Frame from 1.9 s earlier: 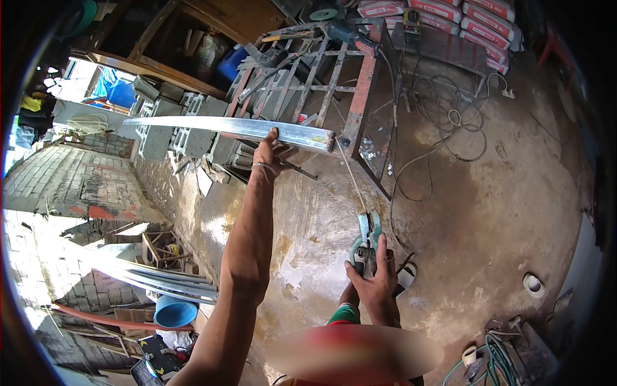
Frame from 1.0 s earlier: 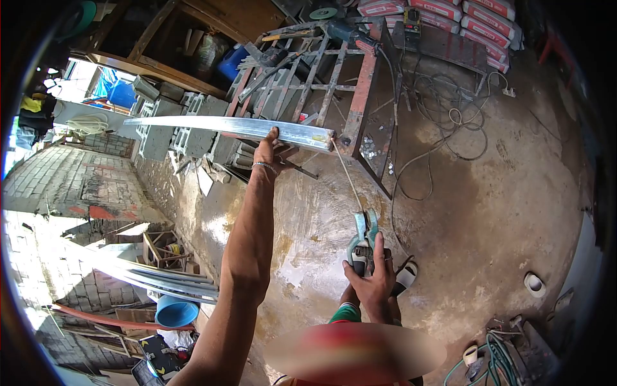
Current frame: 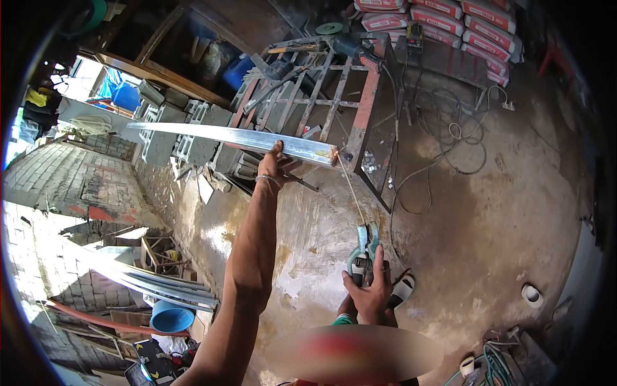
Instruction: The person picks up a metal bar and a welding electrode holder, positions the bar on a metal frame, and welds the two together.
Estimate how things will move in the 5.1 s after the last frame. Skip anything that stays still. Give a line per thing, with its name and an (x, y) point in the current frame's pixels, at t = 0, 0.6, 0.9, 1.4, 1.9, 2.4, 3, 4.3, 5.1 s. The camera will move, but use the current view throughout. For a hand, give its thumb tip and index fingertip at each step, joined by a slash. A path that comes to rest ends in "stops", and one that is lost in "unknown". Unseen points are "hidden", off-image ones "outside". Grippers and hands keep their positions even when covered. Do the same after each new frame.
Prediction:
teal welding electrode holder with rod: (364, 252) (364, 252) (373, 252) (381, 253) (366, 258) (361, 253) stops
right hand: (347, 275)/(380, 247) (346, 275)/(379, 246) (352, 274)/(385, 241) (360, 277)/(389, 246) (353, 276)/(378, 252) (350, 274)/(374, 249) (350, 275)/(376, 249) stops

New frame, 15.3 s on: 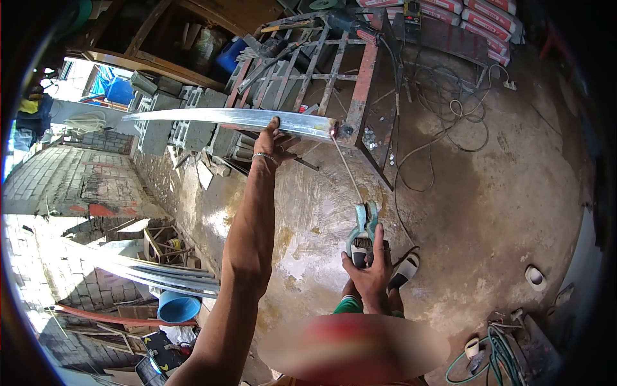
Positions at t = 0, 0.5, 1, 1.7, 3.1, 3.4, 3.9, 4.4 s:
teal welding electrode holder with rod: (363, 232) (370, 237) (366, 235) (364, 232) (363, 232) (363, 233) (419, 246) (503, 265)
right hand: (347, 256)/(378, 227) (351, 258)/(385, 230) (349, 258)/(380, 230) (348, 257)/(379, 227) (346, 256)/(377, 227) (347, 256)/(377, 227) (397, 264)/(437, 239) (478, 276)/(518, 263)

